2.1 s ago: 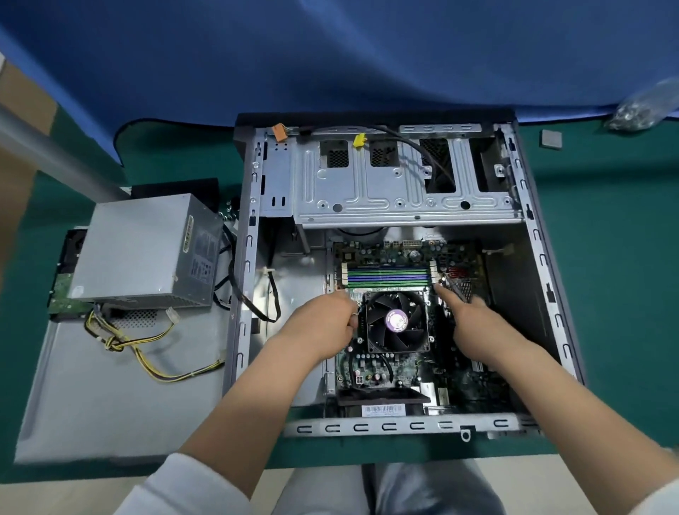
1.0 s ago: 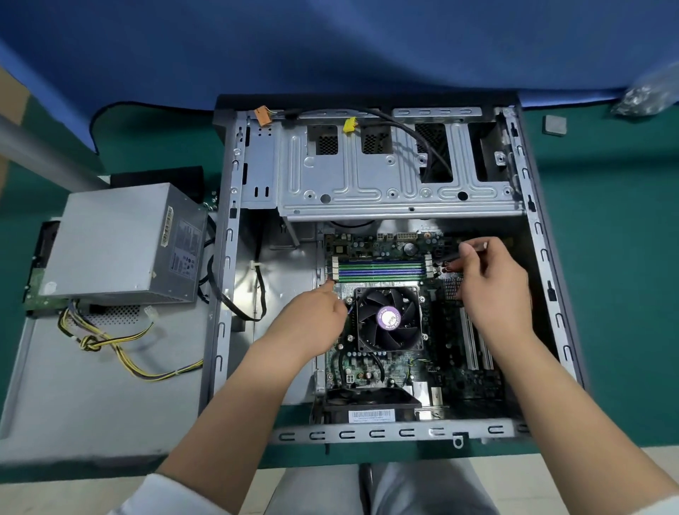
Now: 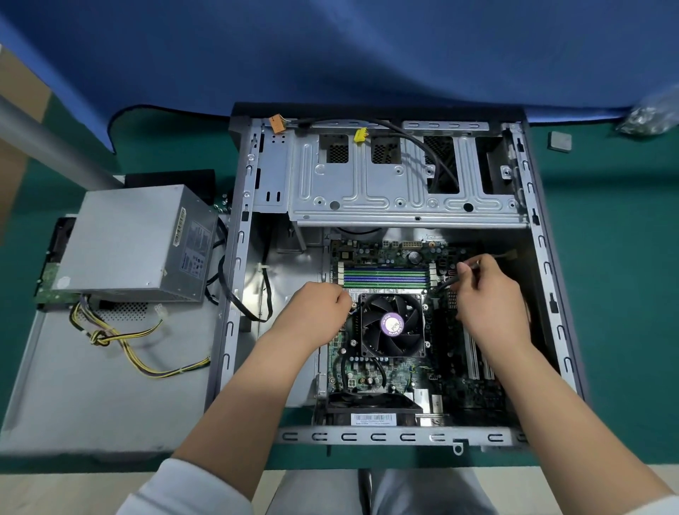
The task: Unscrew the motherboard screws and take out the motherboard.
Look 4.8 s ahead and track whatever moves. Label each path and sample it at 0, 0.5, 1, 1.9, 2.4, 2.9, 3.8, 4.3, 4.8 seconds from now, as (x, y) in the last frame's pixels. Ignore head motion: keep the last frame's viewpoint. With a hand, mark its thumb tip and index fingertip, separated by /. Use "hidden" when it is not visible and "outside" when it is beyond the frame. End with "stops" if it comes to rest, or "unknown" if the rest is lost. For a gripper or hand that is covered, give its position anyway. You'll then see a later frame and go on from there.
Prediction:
slim silver screwdriver: (453, 280) (450, 283) (448, 284) (443, 283) (453, 276) (445, 278) (454, 279) (438, 266) (373, 200)
small metal screw: hidden hidden hidden hidden hidden hidden hidden (391, 276) (323, 229)
left hand: (340, 288)/(332, 312) (339, 287)/(332, 310) (340, 286)/(335, 306) (341, 284)/(335, 303) (340, 284)/(336, 301) (344, 284)/(337, 301) (349, 284)/(342, 284) (388, 282)/(394, 264) (320, 236)/(323, 223)
right hand: (463, 264)/(461, 273) (455, 262)/(460, 276) (467, 292)/(458, 278) (449, 258)/(459, 271) (459, 271)/(460, 257) (454, 261)/(456, 262) (465, 272)/(458, 265) (454, 252)/(441, 248) (355, 178)/(346, 204)

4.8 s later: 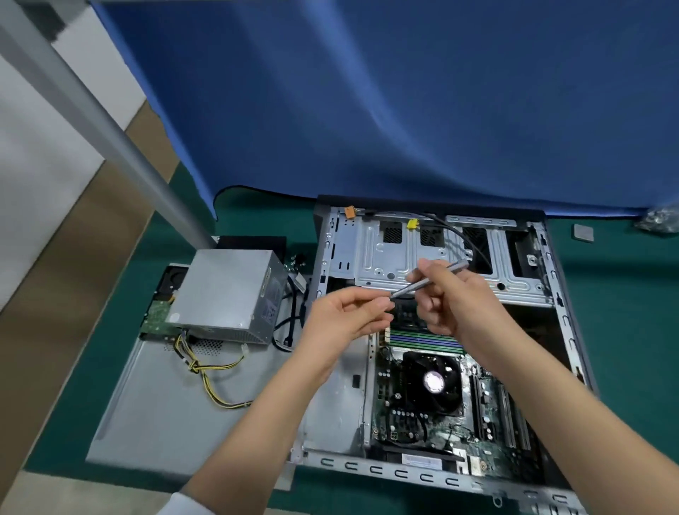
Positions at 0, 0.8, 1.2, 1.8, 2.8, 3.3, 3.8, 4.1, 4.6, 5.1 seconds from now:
slim silver screwdriver: (429, 280) (424, 246) (424, 245) (411, 291) (387, 408) (386, 404) (380, 413) hidden hidden hidden
left hand: (387, 303)/(389, 294) (293, 257)/(299, 254) (287, 256)/(294, 253) (320, 303)/(321, 295) (322, 310)/(318, 307) (322, 311)/(319, 308) (323, 308)/(317, 305) (323, 309)/(317, 307) (324, 310)/(318, 312) (324, 310)/(316, 314)
right hand: (416, 263)/(408, 281) (421, 226)/(407, 245) (419, 226)/(407, 244) (401, 276)/(401, 287) (375, 408)/(379, 403) (370, 409)/(387, 405) (379, 413)/(375, 415) (395, 407)/(369, 410) (374, 407)/(368, 400) (377, 407)/(368, 400)

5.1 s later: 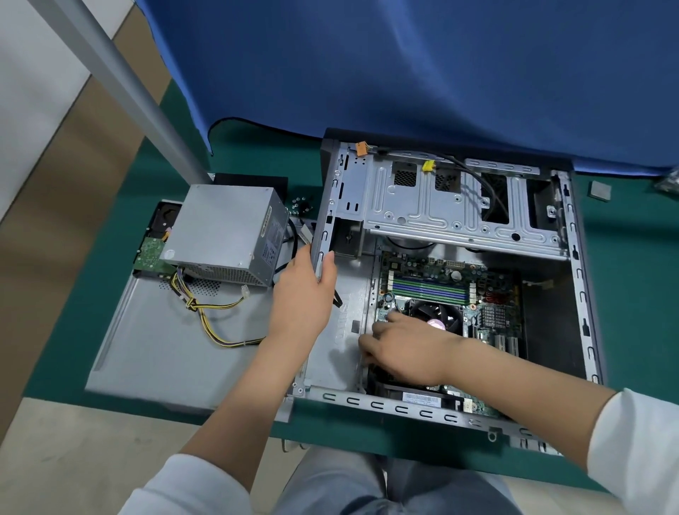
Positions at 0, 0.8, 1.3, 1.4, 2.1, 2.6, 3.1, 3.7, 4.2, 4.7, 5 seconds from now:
slim silver screwdriver: hidden hidden hidden hidden hidden hidden hidden (382, 355) (425, 311) (426, 293) (424, 269)
small metal screw: hidden hidden hidden hidden hidden hidden hidden hidden (391, 316) (386, 294) (386, 279)
left hand: (329, 251)/(321, 256) (329, 251)/(321, 252) (328, 251)/(323, 252) (328, 251)/(322, 252) (329, 252)/(321, 251) (329, 252)/(322, 254) (328, 252)/(320, 257) (329, 253)/(320, 253) (365, 303)/(366, 274) (395, 304)/(394, 281) (387, 287)/(391, 274)
right hand: (377, 350)/(369, 343) (365, 346)/(368, 335) (367, 346)/(361, 338) (370, 348)/(357, 344) (364, 345)/(365, 339) (363, 343)/(372, 344) (371, 342)/(367, 341) (376, 334)/(373, 336) (435, 294)/(423, 297) (445, 277)/(426, 279) (434, 247)/(424, 261)

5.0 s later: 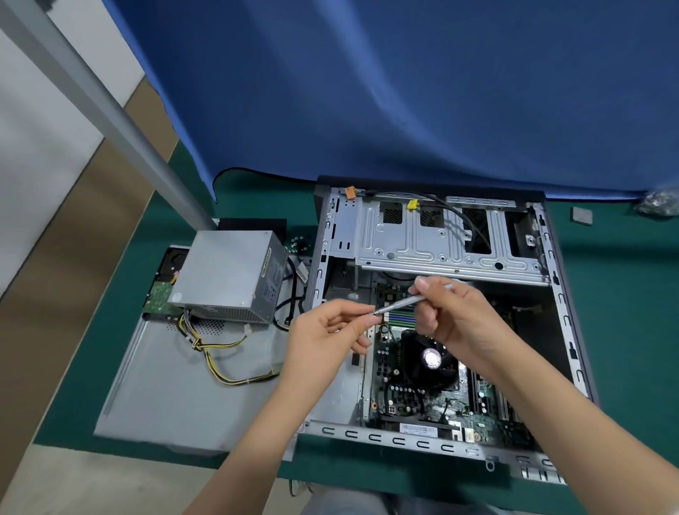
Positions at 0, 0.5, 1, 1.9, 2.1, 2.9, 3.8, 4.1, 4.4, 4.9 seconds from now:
slim silver screwdriver: (410, 302) (417, 224) (404, 234) (407, 235) (419, 232) (514, 359) hidden hidden hidden hidden
left hand: (377, 320)/(378, 308) (303, 236)/(302, 231) (289, 233)/(293, 230) (294, 231)/(303, 227) (303, 245)/(309, 242) (326, 297)/(306, 276) stops
right hand: (416, 281)/(409, 294) (399, 212)/(395, 222) (391, 220)/(392, 228) (394, 223)/(394, 231) (401, 220)/(398, 231) (491, 353)/(502, 362) (506, 412)/(501, 414) (504, 413)/(499, 415) (502, 412)/(496, 412) (486, 416)/(504, 418)

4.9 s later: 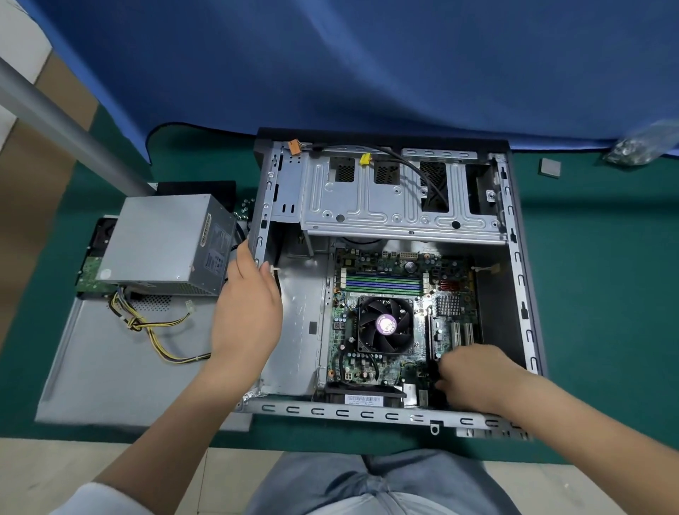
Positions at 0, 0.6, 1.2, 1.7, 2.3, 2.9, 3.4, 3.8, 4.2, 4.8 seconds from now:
right hand: (438, 377)/(455, 378) (446, 382)/(463, 387) (461, 377)/(473, 387) (432, 382)/(470, 391) (436, 381)/(460, 382) (432, 377)/(458, 383) (424, 375)/(437, 374) (429, 370)/(434, 374) stops

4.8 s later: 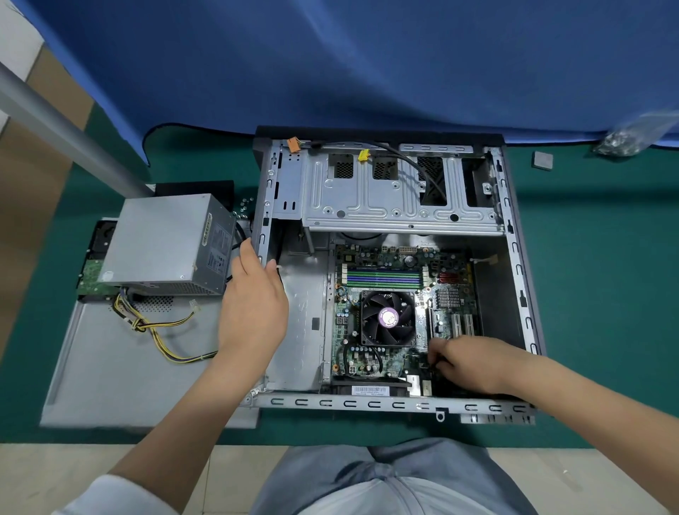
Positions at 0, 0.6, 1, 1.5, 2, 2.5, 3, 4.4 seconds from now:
right hand: (436, 361)/(434, 361) (449, 373)/(440, 373) (459, 379)/(465, 381) (457, 359)/(462, 369) (445, 365)/(464, 369) (426, 369)/(439, 362) (449, 377)/(433, 379) (439, 373)/(433, 367)

